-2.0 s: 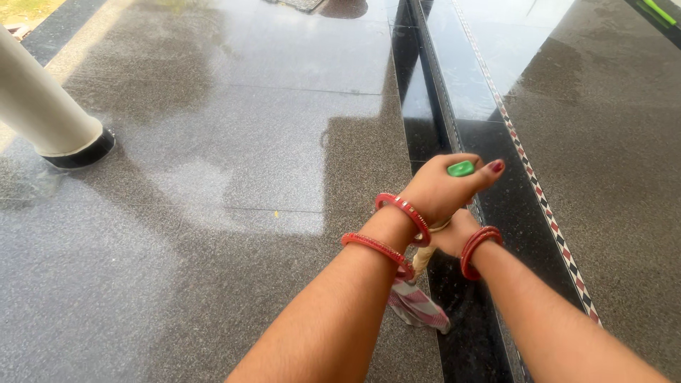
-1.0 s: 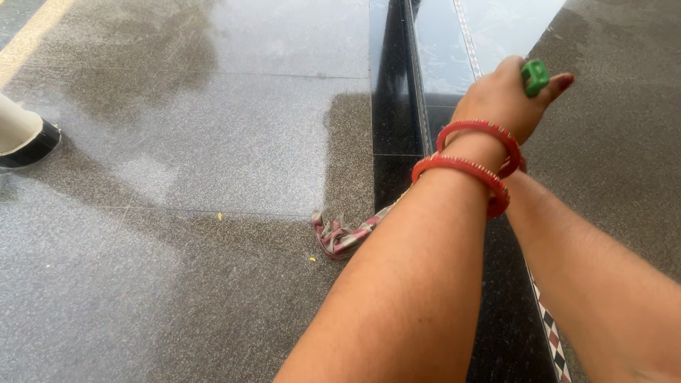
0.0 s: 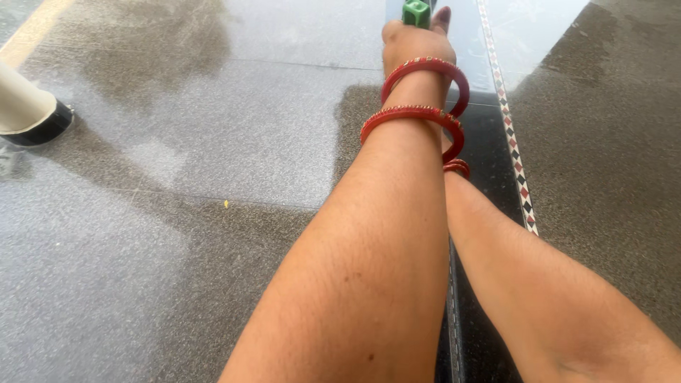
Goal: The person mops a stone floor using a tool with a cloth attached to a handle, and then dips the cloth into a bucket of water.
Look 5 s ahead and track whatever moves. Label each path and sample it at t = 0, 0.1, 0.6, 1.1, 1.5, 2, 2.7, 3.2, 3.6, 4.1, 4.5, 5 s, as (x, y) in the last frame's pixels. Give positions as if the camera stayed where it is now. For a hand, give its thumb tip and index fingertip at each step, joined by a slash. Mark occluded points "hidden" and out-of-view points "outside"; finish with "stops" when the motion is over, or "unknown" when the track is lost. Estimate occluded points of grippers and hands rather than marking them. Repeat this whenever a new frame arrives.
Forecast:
mop with green-tipped handle and striped cloth: (417, 15) (413, 31) (329, 164) (360, 164) (384, 209) (398, 304) (400, 312) (266, 284) (164, 277) (223, 259) (322, 249) (344, 278)
left hand: (446, 10)/(410, 32) (445, 31)/(412, 40) (310, 111)/(304, 115) (338, 113)/(332, 122) (338, 115)/(341, 110) (360, 204)/(359, 205) (395, 272)/(378, 273) (228, 249)/(216, 248) (116, 223)/(100, 191) (182, 107)/(151, 67) (345, 186)/(344, 144) (367, 241)/(355, 214)
right hand: (408, 158)/(419, 151) (400, 164)/(411, 156) (338, 178)/(333, 164) (355, 181)/(362, 174) (374, 177)/(382, 168) (372, 253)/(384, 241) (378, 305)/(389, 295) (263, 285)/(273, 275) (159, 296)/(181, 269) (218, 228)/(242, 200) (312, 237)/(334, 206) (339, 261)/(346, 244)

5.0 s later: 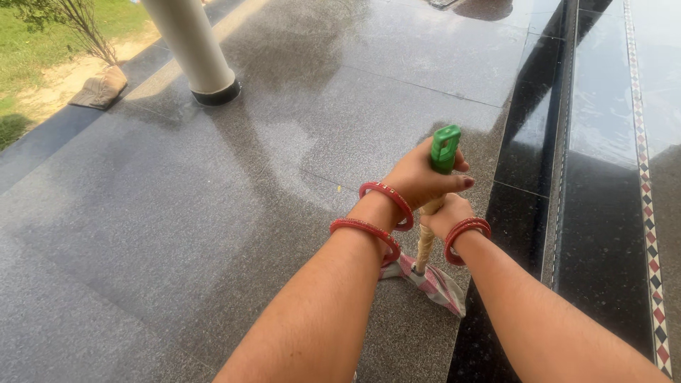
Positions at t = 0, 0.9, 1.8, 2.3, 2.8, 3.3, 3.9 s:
mop with green-tipped handle and striped cloth: (429, 226) (445, 219) (384, 168) (411, 152) (363, 120) (260, 106) (240, 133)
left hand: (467, 182)/(462, 161) (479, 159)/(462, 167) (398, 130)/(390, 140) (412, 115)/(407, 123) (350, 75)/(346, 87) (237, 61)/(235, 74) (222, 84)/(222, 95)
right hand: (423, 219)/(430, 209) (450, 206)/(458, 211) (388, 181)/(396, 185) (415, 166)/(425, 174) (372, 139)/(380, 145) (276, 129)/(286, 131) (257, 155)/(263, 155)

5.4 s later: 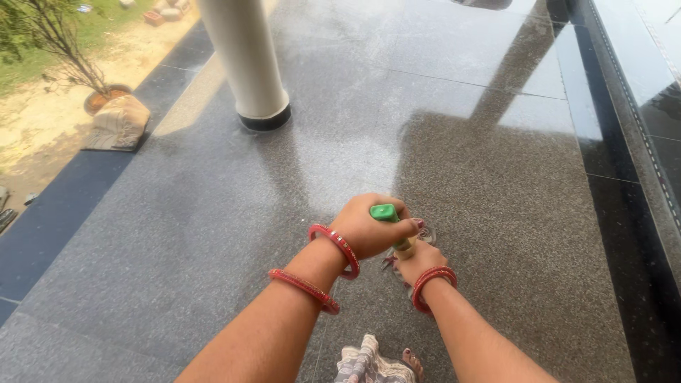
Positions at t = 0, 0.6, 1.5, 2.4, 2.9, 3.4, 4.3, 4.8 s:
mop with green-tipped handle and striped cloth: (404, 249) (243, 231) (380, 134) (372, 182) (309, 101) outside outside outside
left hand: (418, 226)/(408, 233) (220, 190)/(218, 201) (389, 102)/(385, 110) (378, 144)/(375, 147) (351, 26)/(345, 14) (338, 92)/(331, 62) outside (440, 6)/outside
right hand: (396, 253)/(404, 250) (256, 242)/(256, 239) (393, 153)/(391, 150) (372, 200)/(378, 194) (298, 122)/(312, 111) (334, 1)/outside outside outside

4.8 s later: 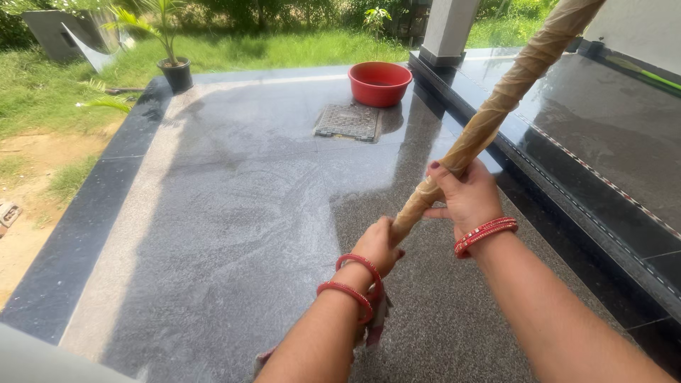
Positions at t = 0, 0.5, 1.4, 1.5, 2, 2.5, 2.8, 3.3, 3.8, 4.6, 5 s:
mop with green-tipped handle and striped cloth: (452, 165) (424, 80) (419, 73) (426, 70) (435, 53) (428, 64) (417, 73) (407, 79) (407, 95) (415, 113) (419, 110)
red plastic basin: (380, 83) (380, 83) (380, 83) (380, 83) (380, 83) (380, 83) (380, 83) (380, 83) (380, 83) (367, 90) (367, 92)
left hand: (403, 253)/(394, 222) (364, 158)/(369, 143) (391, 94)/(394, 82) (386, 90)/(388, 76) (374, 74)/(368, 73) (363, 95)/(356, 96) (364, 98)/(358, 100) (376, 89)/(370, 91) (374, 110)/(369, 112) (360, 115)/(354, 123) (365, 119)/(359, 125)
right hand: (432, 165)/(439, 161) (423, 50)/(424, 61) (409, 77)/(410, 79) (415, 76)/(416, 76) (433, 57)/(442, 54) (424, 68)/(433, 66) (416, 76)/(425, 76) (397, 82)/(406, 81) (387, 98)/(385, 97) (382, 112)/(382, 113) (386, 114)/(384, 115)

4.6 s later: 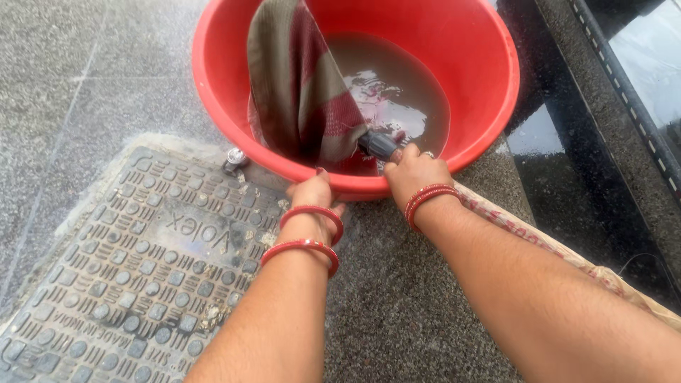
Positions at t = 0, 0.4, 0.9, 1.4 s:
mop with green-tipped handle and striped cloth: (521, 231) (550, 259) (531, 329) (407, 307)
red plastic basin: (355, 80) (348, 105) (365, 168) (382, 212)
left hand: (321, 169)/(301, 179) (331, 209)/(312, 207) (318, 256)/(291, 250) (269, 268)/(260, 262)
right hand: (398, 176)/(397, 170) (411, 212)/(402, 202) (414, 278)/(409, 271) (422, 352)/(412, 336)

